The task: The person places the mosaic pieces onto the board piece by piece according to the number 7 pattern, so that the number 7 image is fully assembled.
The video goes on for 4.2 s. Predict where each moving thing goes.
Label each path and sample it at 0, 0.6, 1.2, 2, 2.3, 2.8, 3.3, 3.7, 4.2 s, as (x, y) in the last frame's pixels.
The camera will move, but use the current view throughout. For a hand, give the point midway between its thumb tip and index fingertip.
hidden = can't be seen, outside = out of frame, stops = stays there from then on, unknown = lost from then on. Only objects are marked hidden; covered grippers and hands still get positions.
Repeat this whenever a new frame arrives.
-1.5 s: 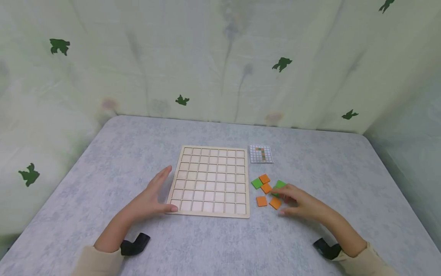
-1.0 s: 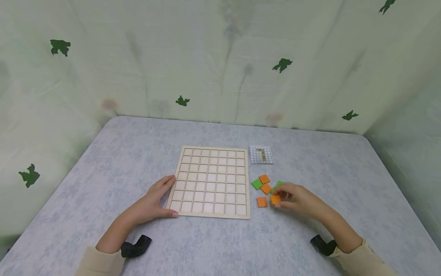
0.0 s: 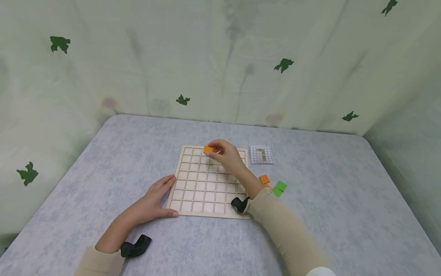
orange square mosaic tile: (208, 150) (204, 159) stops
green square mosaic tile: (281, 186) (281, 186) (281, 186) (281, 186) (281, 186) (283, 186) (264, 164) (227, 148) (213, 157)
right hand: (201, 150) (198, 158) (200, 155) (258, 167) (270, 181) (274, 187) (256, 165) (221, 148) (206, 155)

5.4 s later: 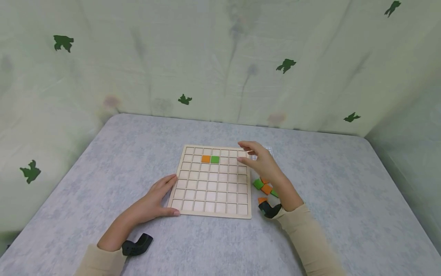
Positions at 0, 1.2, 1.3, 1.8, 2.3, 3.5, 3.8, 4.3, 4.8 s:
orange square mosaic tile: (264, 181) (264, 173) (262, 170) (235, 151) (225, 159) stops
green square mosaic tile: (258, 184) (258, 184) (258, 184) (258, 184) (258, 184) (258, 184) (258, 184) (256, 179) (239, 162)
right hand: (231, 151) (256, 174) (253, 170) (228, 151) (217, 158) (243, 160) (248, 180) (246, 180) (229, 163)

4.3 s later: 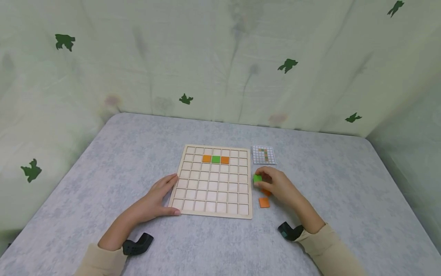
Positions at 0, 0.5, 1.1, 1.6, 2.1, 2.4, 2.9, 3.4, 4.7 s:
green square mosaic tile: (257, 179) (240, 162) (225, 164) (225, 167) stops
orange square mosaic tile: (267, 193) (267, 193) (267, 193) (267, 193) (267, 193) (267, 193) (267, 191) (254, 174) (224, 177)
right hand: (247, 180) (231, 163) (215, 164) (215, 168) (235, 163) (251, 176) (259, 191) (245, 176) (223, 170)

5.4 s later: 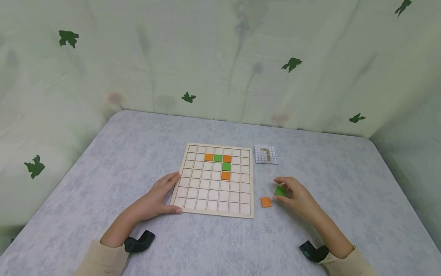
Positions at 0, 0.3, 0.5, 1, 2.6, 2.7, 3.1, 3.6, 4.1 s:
green square mosaic tile: (280, 192) (280, 192) (277, 186) (241, 176) (225, 185) stops
orange square mosaic tile: (266, 202) (266, 202) (266, 202) (266, 202) (266, 202) (266, 202) (265, 202) (252, 193) (226, 194)
right hand: (267, 189) (271, 194) (268, 188) (234, 177) (239, 185) (241, 187) (257, 201) (243, 194) (219, 195)

